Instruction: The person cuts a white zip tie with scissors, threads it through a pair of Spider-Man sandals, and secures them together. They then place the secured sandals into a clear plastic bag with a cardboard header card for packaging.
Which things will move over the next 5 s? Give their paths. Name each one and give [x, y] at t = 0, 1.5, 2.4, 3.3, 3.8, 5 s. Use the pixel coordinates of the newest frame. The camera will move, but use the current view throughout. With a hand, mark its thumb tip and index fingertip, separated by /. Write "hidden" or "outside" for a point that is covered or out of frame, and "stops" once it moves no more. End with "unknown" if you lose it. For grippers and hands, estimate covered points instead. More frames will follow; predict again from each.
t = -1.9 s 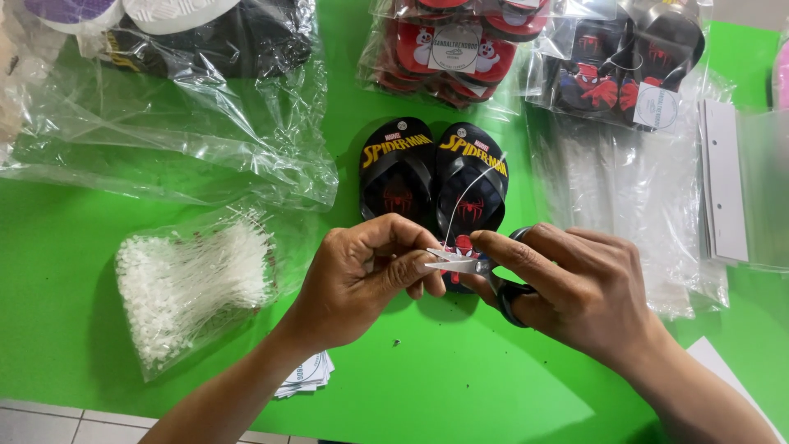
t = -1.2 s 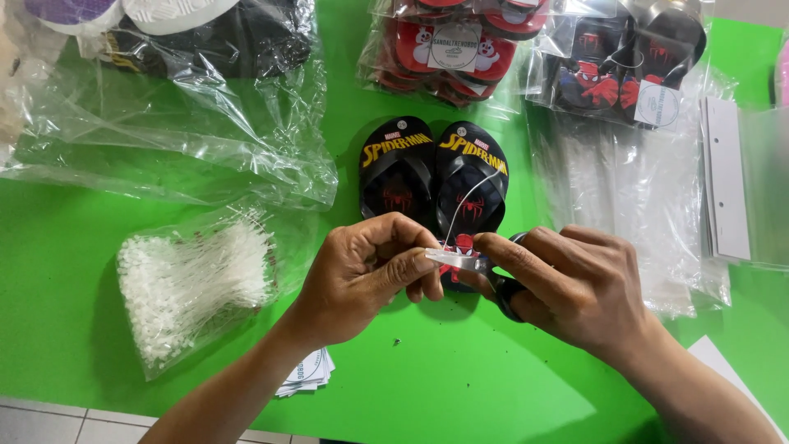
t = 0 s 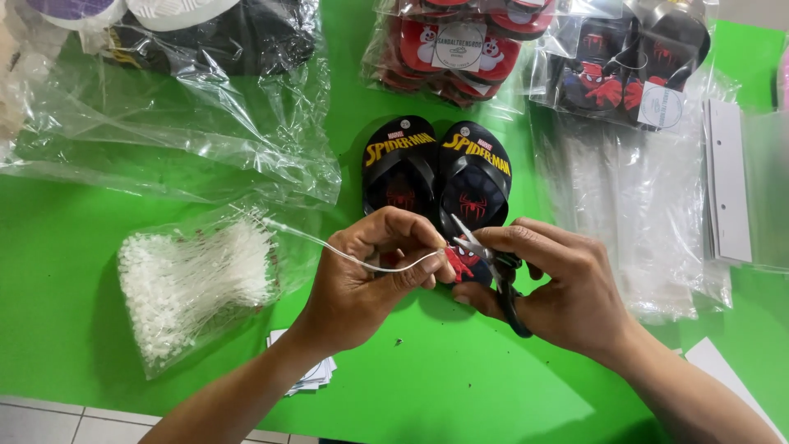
black-handled scissors: [493, 268] [483, 266] [489, 268] [514, 258] [503, 272] [478, 267]
white zip tie: [355, 259] [392, 225] [371, 246] [456, 254] [463, 262] [442, 275]
left hand: [439, 261]/[439, 251] [440, 266]/[437, 257] [441, 261]/[440, 252] [444, 277]/[454, 260] [456, 264]/[458, 258] [438, 263]/[439, 252]
right hand: [457, 294]/[472, 247] [463, 270]/[475, 243] [455, 297]/[472, 248] [470, 297]/[475, 268] [461, 280]/[473, 259] [441, 285]/[475, 246]

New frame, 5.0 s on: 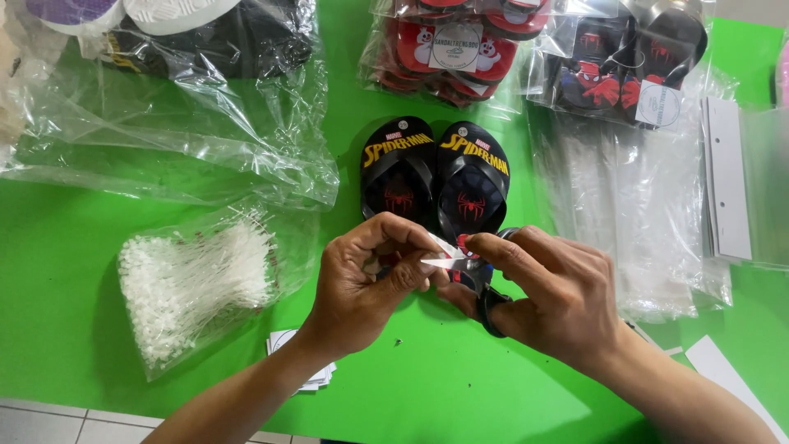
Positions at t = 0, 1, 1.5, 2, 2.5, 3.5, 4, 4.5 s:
black-handled scissors: [475, 266] [470, 269] [478, 272] [478, 272] [499, 276] [517, 247] [511, 265] [483, 264]
white zip tie: [438, 274] [443, 276] [458, 289] [460, 302] [449, 252] [457, 257] [454, 258] [446, 282]
left hand: [434, 262]/[436, 251] [433, 265]/[435, 251] [437, 268]/[438, 262] [435, 264]/[442, 267] [437, 256]/[440, 258] [456, 266]/[454, 265] [453, 268]/[451, 270] [445, 273]/[442, 272]
right hand: [438, 285]/[471, 245] [433, 297]/[470, 251] [452, 288]/[481, 258] [465, 290]/[482, 253] [453, 303]/[467, 248] [473, 284]/[476, 247] [459, 287]/[466, 244] [517, 261]/[478, 235]

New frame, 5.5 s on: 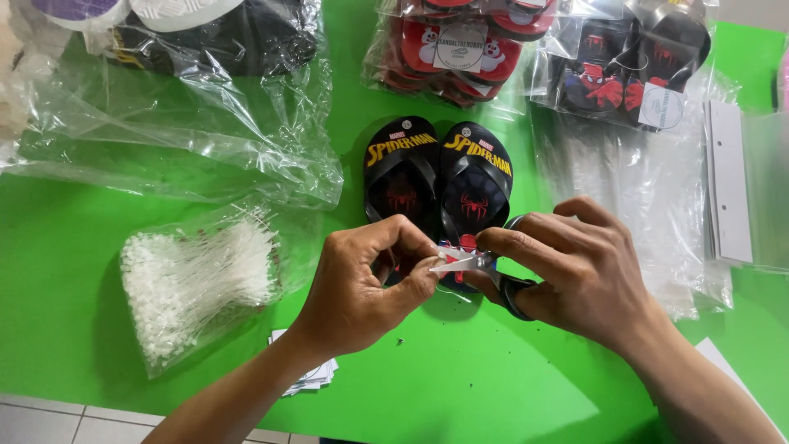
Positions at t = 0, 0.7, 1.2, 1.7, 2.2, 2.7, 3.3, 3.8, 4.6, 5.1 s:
black-handled scissors: [487, 264] [496, 253] [470, 327] [451, 337] [458, 347] stops
white zip tie: [449, 284] [441, 259] [403, 227] [429, 230] [438, 241] [357, 241] [467, 198] [464, 195] [460, 191] [458, 199]
left hand: [438, 268]/[431, 269] [442, 264]/[431, 268] [387, 204]/[384, 212] [400, 213]/[399, 218] [436, 251]/[434, 248] [461, 253]/[455, 256] [429, 220]/[425, 203] [414, 207]/[413, 184] [411, 191]/[412, 186] [445, 220]/[448, 220]
right hand: [467, 273]/[480, 241] [470, 277]/[480, 236] [494, 339]/[477, 307] [466, 338]/[466, 325] [465, 320]/[457, 284] [470, 268]/[463, 249] [563, 190]/[558, 182] [526, 182]/[523, 184] [488, 194]/[484, 186] [468, 198]/[463, 187]

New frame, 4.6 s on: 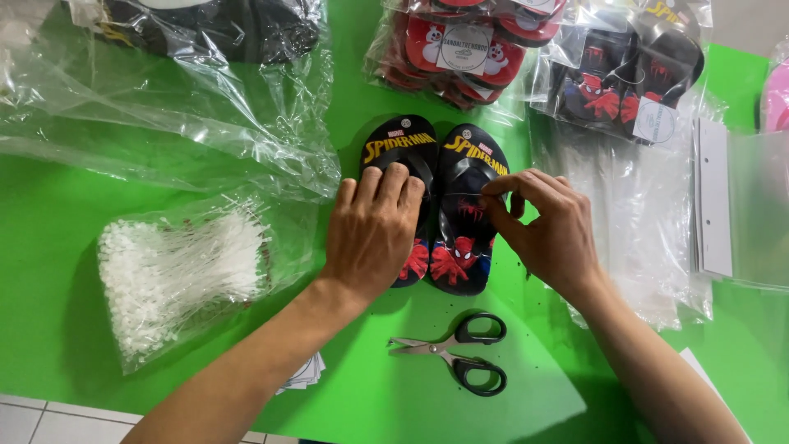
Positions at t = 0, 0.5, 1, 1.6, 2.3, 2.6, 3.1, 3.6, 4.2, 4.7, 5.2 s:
white zip tie: [459, 194] [457, 203] [457, 201] [450, 204] [450, 210] [450, 211] [449, 215] [448, 219] [443, 213] [441, 218] [436, 228]
black Spider-Man sandal (left foot): [399, 158] [399, 158] [399, 158] [399, 158] [399, 158] [399, 158] [399, 158] [399, 158] [399, 158] [399, 158] [399, 198]
left hand: [409, 192]/[411, 186] [441, 222]/[445, 222] [441, 212]/[446, 206] [445, 215]/[442, 213] [445, 216]/[441, 215] [443, 216]/[440, 217] [434, 230]/[433, 235] [435, 217]/[437, 222] [434, 224]/[436, 233] [416, 198]/[427, 189] [385, 183]/[394, 147]
right hand: [486, 198]/[483, 190] [467, 202]/[463, 190] [462, 217]/[462, 204] [459, 213]/[453, 209] [460, 218]/[453, 205] [459, 212]/[453, 203] [451, 244]/[446, 240] [459, 225]/[457, 227] [459, 235]/[456, 230] [462, 220]/[462, 217] [416, 186]/[426, 161]

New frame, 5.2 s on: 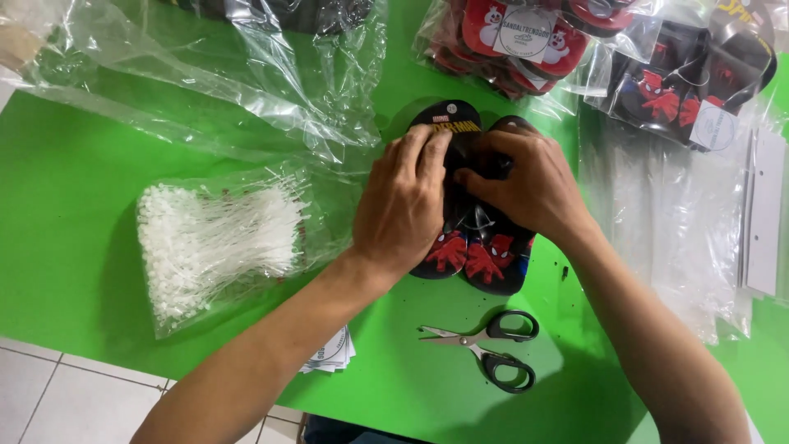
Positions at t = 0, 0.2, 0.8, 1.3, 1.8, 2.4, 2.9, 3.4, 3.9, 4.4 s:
black-handled scissors: [477, 343] [477, 343] [477, 343] [477, 343] [477, 343] [481, 345] [490, 357] [565, 264] [550, 263] [538, 264]
white zip tie: [476, 220] [481, 222] [499, 230] [520, 239] [516, 245] [514, 253] [517, 252] [521, 265] [517, 263] [523, 267]
black Spider-Man sandal (left foot): [449, 185] [467, 160] [506, 205] [499, 206] [500, 203] [491, 199] [499, 198] [515, 208] [503, 204] [507, 206]
black Spider-Man sandal (right foot): [501, 212] [532, 204] [599, 212] [577, 193] [569, 201] [556, 242] stops
left hand: [430, 169]/[444, 132] [462, 164]/[447, 103] [484, 215]/[463, 165] [481, 210]/[463, 169] [482, 210]/[463, 172] [468, 194]/[448, 160] [466, 193]/[447, 157] [477, 195]/[470, 160] [472, 199]/[467, 171] [471, 201]/[467, 174]
right hand: [460, 175]/[472, 149] [478, 176]/[496, 152] [487, 250]/[513, 230] [481, 267]/[507, 194] [479, 258]/[514, 173] [509, 376]/[508, 348] [514, 379]/[491, 345] [575, 318]/[586, 253] [601, 302]/[549, 276] [583, 308]/[540, 278]

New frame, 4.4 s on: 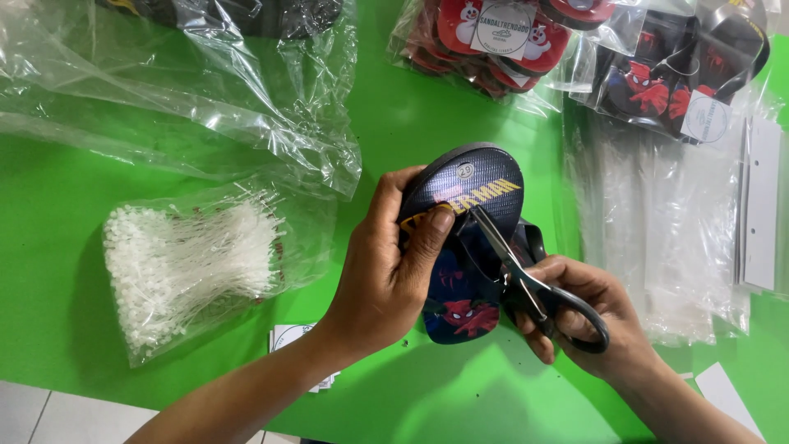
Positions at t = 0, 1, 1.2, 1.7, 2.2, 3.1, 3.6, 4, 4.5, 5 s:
black-handled scissors: [523, 275] [526, 275] [519, 276] [518, 273] [545, 261] [547, 265] [529, 243] [532, 244] [518, 252] [522, 246]
white zip tie: [504, 281] [502, 290] [502, 288] [501, 292] [482, 302] [508, 307] [523, 309] [517, 306] [514, 309] [510, 308]
black Spider-Man sandal (left foot): [462, 242] [459, 245] [461, 247] [459, 247] [456, 252] [476, 275] [466, 296] [455, 296] [448, 293] [448, 290]
left hand: [443, 218]/[441, 186] [442, 213]/[440, 185] [445, 216]/[443, 186] [443, 213]/[439, 182] [425, 235]/[445, 178] [475, 260]/[470, 162] [476, 262]/[449, 165] [465, 257]/[455, 173] [456, 272]/[453, 177] [453, 237]/[442, 166]
right hand: [568, 323]/[525, 289] [555, 324]/[532, 274] [548, 326]/[524, 277] [540, 320]/[519, 278] [568, 305]/[570, 259] [563, 308]/[570, 261] [535, 286]/[537, 236] [547, 288]/[545, 239] [543, 292]/[526, 245] [550, 285]/[534, 239]

